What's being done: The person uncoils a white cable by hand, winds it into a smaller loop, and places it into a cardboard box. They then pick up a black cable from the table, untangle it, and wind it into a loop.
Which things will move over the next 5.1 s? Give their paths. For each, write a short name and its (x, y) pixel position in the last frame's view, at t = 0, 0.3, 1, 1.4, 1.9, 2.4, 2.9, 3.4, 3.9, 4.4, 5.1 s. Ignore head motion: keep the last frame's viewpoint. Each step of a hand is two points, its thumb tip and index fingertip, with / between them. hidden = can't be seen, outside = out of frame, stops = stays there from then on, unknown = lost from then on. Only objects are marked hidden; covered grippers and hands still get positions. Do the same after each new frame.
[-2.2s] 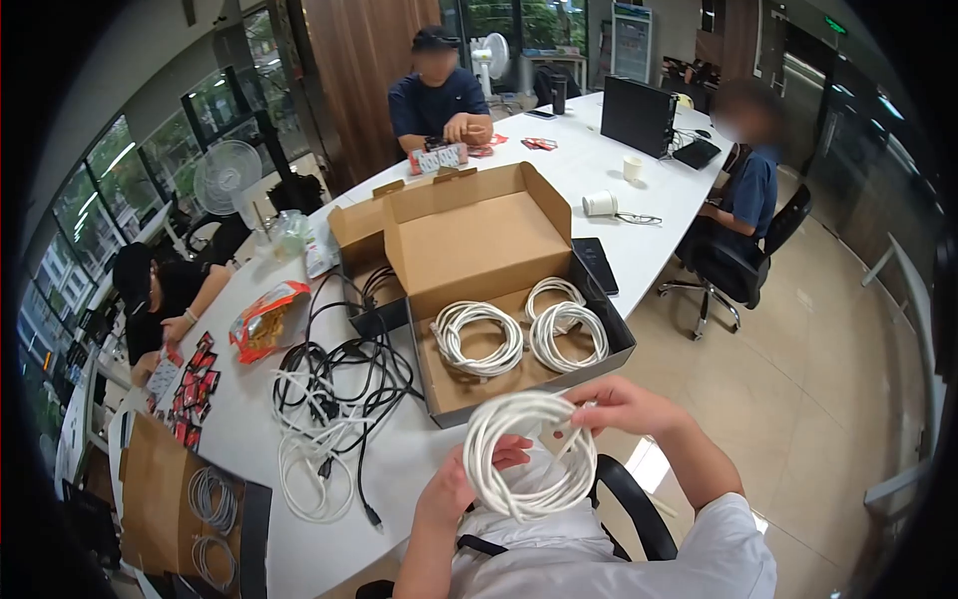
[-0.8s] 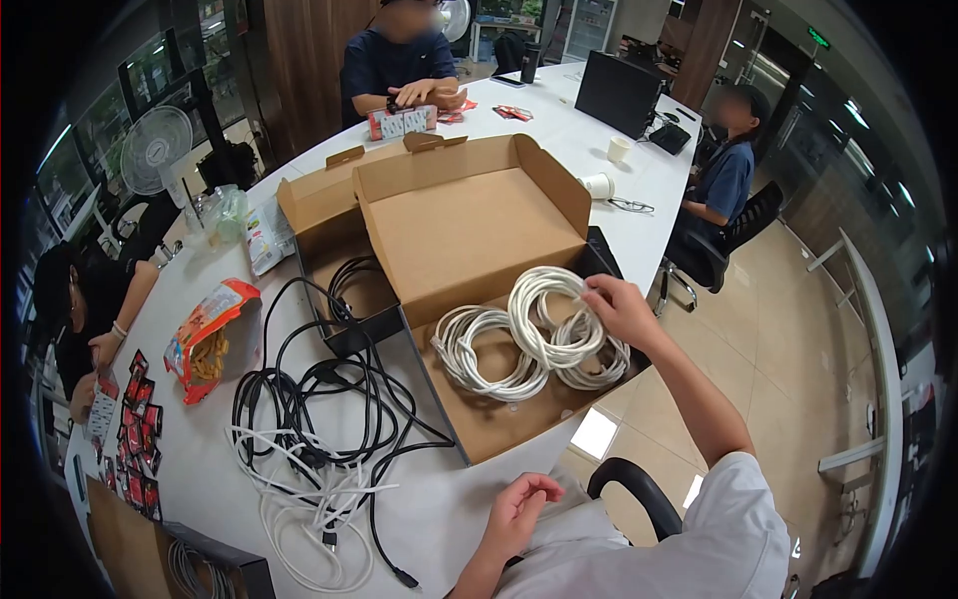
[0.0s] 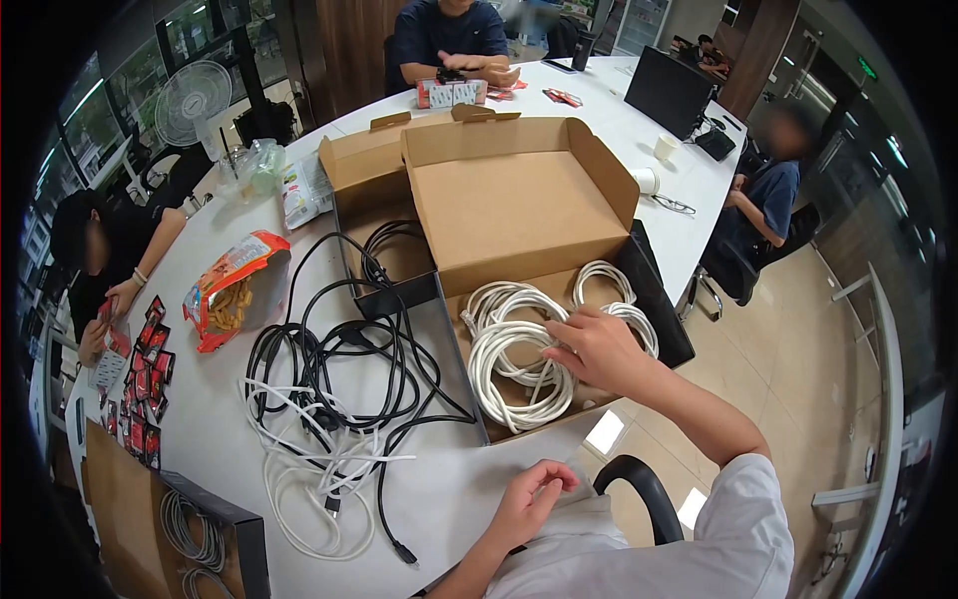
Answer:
black cable with HDMI-style plug: (416, 412) (416, 412) (416, 412) (416, 412) (416, 412) (416, 412) (416, 412) (416, 412) (416, 412) (416, 412) (399, 422)
left hand: (558, 482)/(570, 478) (562, 485)/(572, 481) (504, 583)/(513, 571) (245, 346)/(252, 338) (232, 265)/(223, 266) (241, 275)/(239, 279) (259, 314)/(259, 323) unknown
right hand: (552, 356)/(555, 329) (533, 394)/(516, 325) (520, 426)/(493, 347) (456, 571)/(448, 567) (453, 555)/(444, 546) (453, 551)/(445, 542) (437, 544)/(431, 538) (427, 540)/(421, 537) (430, 535)/(422, 531) (428, 534)/(425, 527) (464, 565)/(456, 558)

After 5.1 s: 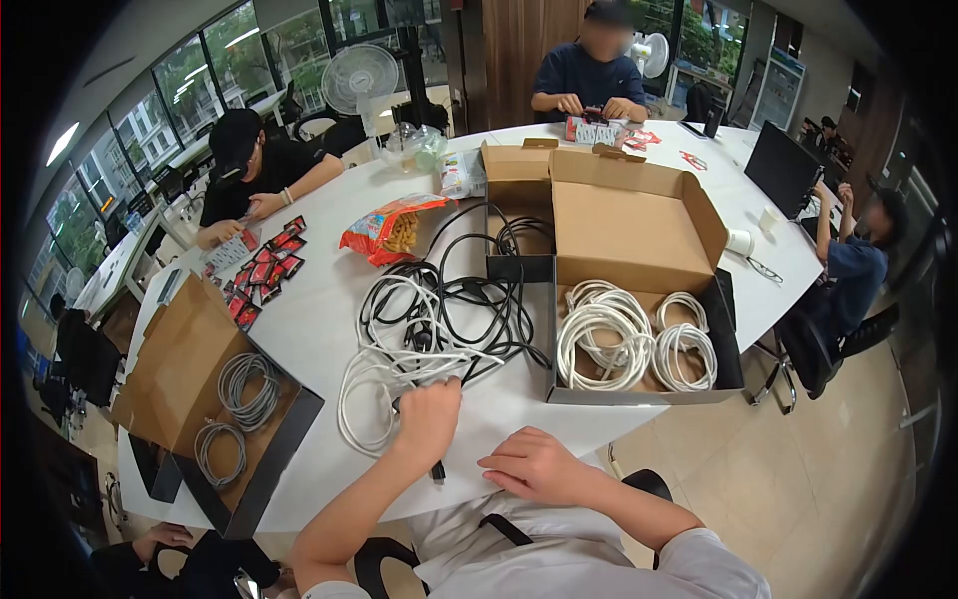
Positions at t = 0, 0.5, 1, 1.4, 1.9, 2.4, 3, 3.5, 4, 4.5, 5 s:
black cable with HDMI-style plug: (486, 359) (516, 436) (598, 472) (637, 468) (625, 482) (635, 463) (637, 472) (630, 479) (603, 495) (590, 500) (559, 550)
left hand: (458, 401)/(449, 395) (494, 506)/(493, 490) outside/(549, 575) outside outside (520, 568)/(525, 555) (487, 550)/(484, 545) (469, 587)/(459, 570) outside (310, 589)/(346, 585) (433, 525)/(498, 527)
right hand: (491, 475)/(488, 466) (562, 513)/(554, 486) (621, 418)/(591, 423) (636, 398)/(611, 393) (636, 408)/(604, 399) (719, 431)/(692, 406) (751, 453)/(730, 428) (718, 405)/(706, 411) (725, 366)/(697, 359) (716, 399)/(699, 379) (660, 578)/(641, 578)

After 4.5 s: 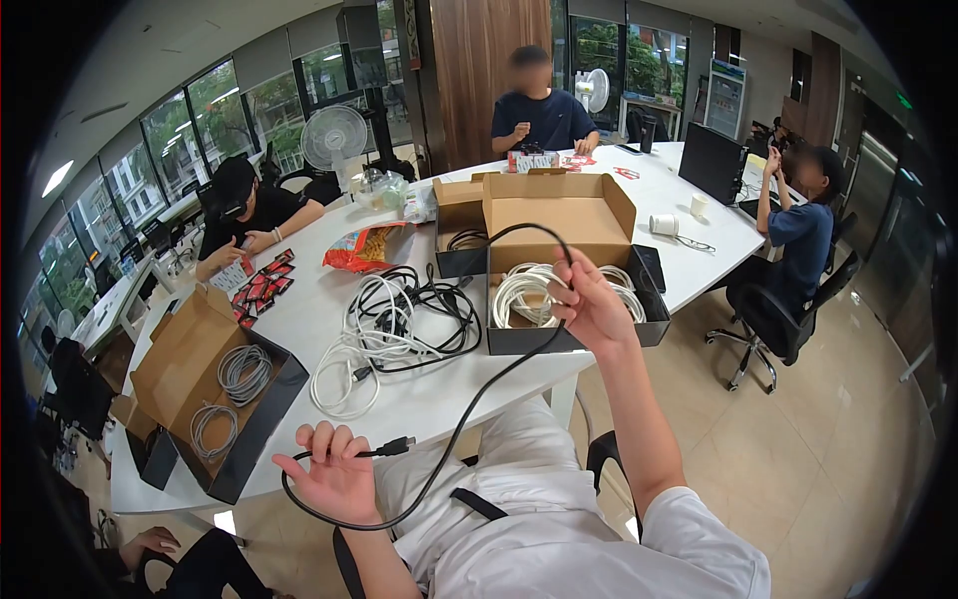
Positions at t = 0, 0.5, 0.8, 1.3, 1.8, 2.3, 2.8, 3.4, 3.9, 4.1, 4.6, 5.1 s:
black cable with HDMI-style plug: (506, 371) (496, 441) (439, 476) (471, 453) (453, 441) (428, 422) (431, 440) (423, 428) (406, 436) stops
tangled black power cord: (418, 313) (418, 313) (418, 313) (418, 313) (411, 334) (391, 303) (443, 326) (452, 313) (435, 296) (433, 300) (416, 336) (407, 339)
thin loose white cable: (362, 355) (362, 355) (362, 355) (362, 355) (362, 355) (362, 355) (362, 355) (362, 355) (362, 355) (335, 379) (339, 365) (339, 367)
left hand: (273, 453)/(304, 446) (385, 415)/(442, 423) (419, 418)/(443, 407) (487, 469)/(498, 450) (458, 407)/(468, 409) (434, 384)/(435, 371) (420, 406)/(426, 384) (404, 418)/(405, 403) (376, 427)/(370, 413) (382, 418)/(380, 403) (391, 408)/(393, 391) (390, 409)/(390, 392)
right hand: (580, 265)/(559, 252) (571, 411)/(547, 403) (530, 503)/(494, 499) (482, 333)/(474, 345) (436, 321)/(436, 315) (456, 301)/(452, 284) (558, 279)/(544, 279) (519, 266)/(506, 264) (485, 259)/(475, 265) (486, 269)/(480, 281) (454, 352)/(467, 356) (453, 312)/(463, 323)

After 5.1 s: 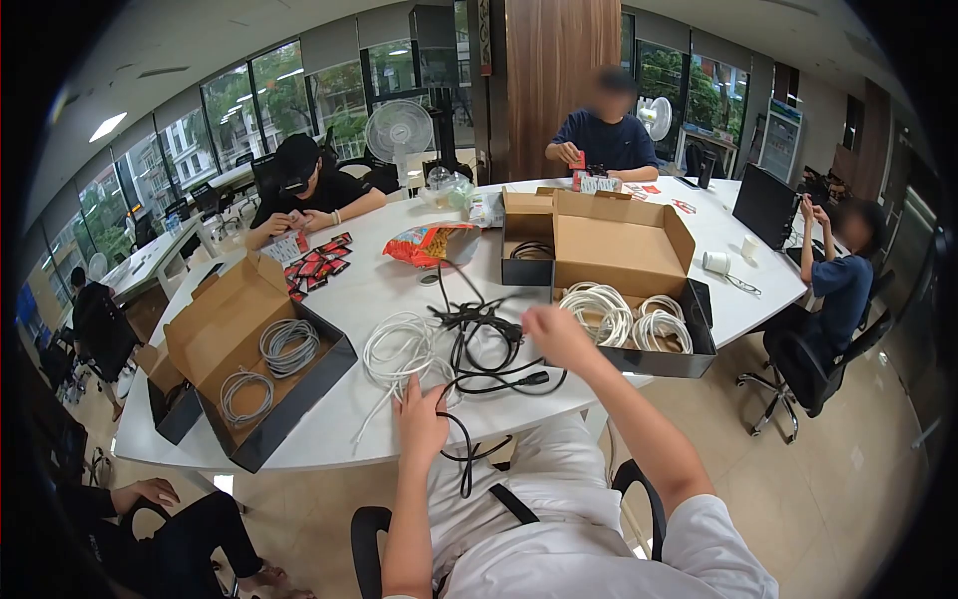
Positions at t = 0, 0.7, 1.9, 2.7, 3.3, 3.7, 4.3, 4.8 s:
black cable with HDMI-style plug: (460, 431) (446, 420) (489, 425) (465, 414) (445, 440) (403, 445) (415, 452) (417, 445)
tangled black power cord: (484, 337) (512, 317) (504, 335) (494, 342) stops
left hand: (440, 403)/(443, 388) (430, 396)/(434, 384) (466, 434)/(476, 423) (435, 419)/(445, 411) (325, 452)/(341, 437) (268, 487)/(282, 461) (299, 462)/(317, 438) (304, 458)/(323, 433)
right hand: (524, 318)/(530, 330) (563, 296)/(553, 278) (491, 295)/(508, 301) (509, 240)/(497, 234) (538, 284)/(539, 271) (508, 294)/(510, 280) (471, 321)/(469, 313) (489, 317)/(494, 317)

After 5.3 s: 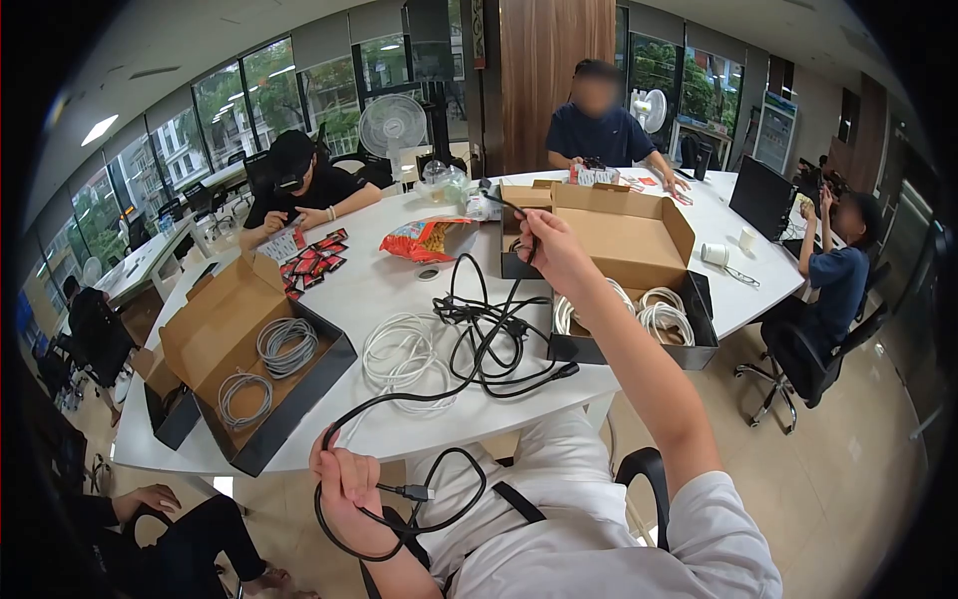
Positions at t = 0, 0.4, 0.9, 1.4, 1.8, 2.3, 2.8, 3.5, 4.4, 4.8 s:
black cable with HDMI-style plug: (427, 404) (448, 373) (429, 412) (393, 452) (444, 471) (620, 539) (522, 523) (637, 412) (674, 483) (658, 469)
left hand: (316, 455)/(334, 430) (354, 431)/(367, 408) (313, 450)/(329, 421) (249, 479)/(254, 445) (248, 522)/(267, 530) (289, 588)/(296, 593) (388, 448)/(394, 421) (471, 455)/(483, 431) (473, 471)/(489, 440) (442, 467)/(429, 458)
right hand: (530, 211)/(520, 217) (653, 150)/(638, 141) (535, 241)/(528, 237) (516, 350)/(497, 327) (510, 300)/(508, 290) (504, 301)/(506, 290) (519, 509)/(473, 484) (737, 308)/(723, 322) (802, 357)/(790, 377) (780, 340)/(771, 357)

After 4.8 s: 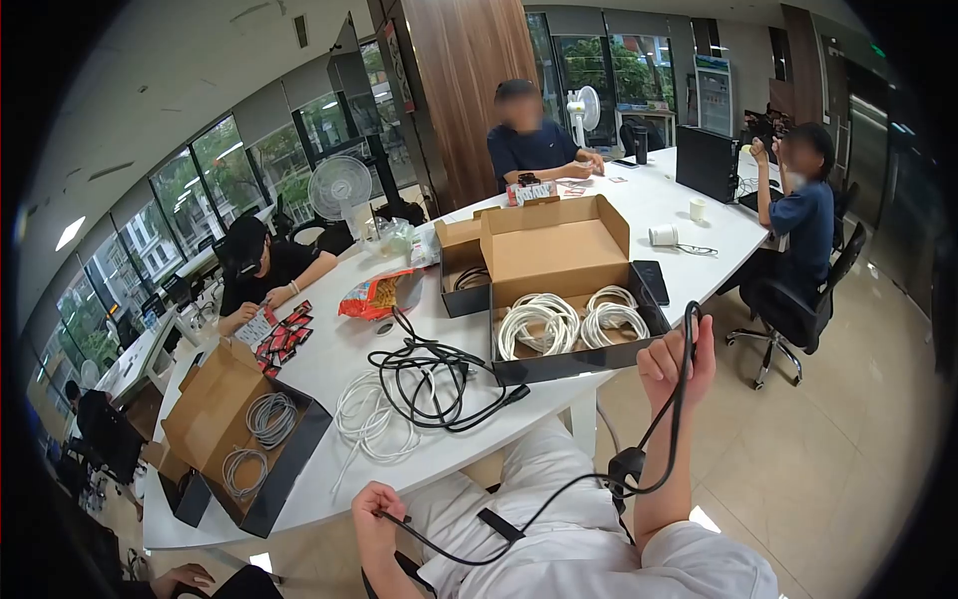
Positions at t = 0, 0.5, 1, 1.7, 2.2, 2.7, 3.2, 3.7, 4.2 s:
black cable with HDMI-style plug: (591, 479) (585, 480) (567, 489) (437, 532) (454, 487) (491, 465) (512, 466) (467, 444) (462, 421)
left hand: (402, 503)/(390, 497) (330, 489)/(315, 467) (361, 466)/(384, 471) (282, 427)/(301, 428) (346, 434)/(362, 436) (447, 435)/(448, 424) (458, 437)/(466, 453) (378, 413)/(392, 423) (375, 420)/(388, 417)
right hand: (709, 317)/(696, 340) (683, 305)/(642, 328) (681, 323)/(618, 353) (502, 559)/(481, 542) (489, 487)/(479, 489) (496, 447)/(487, 444) (504, 434)/(496, 434) (517, 475)/(490, 446) (549, 437)/(533, 432)

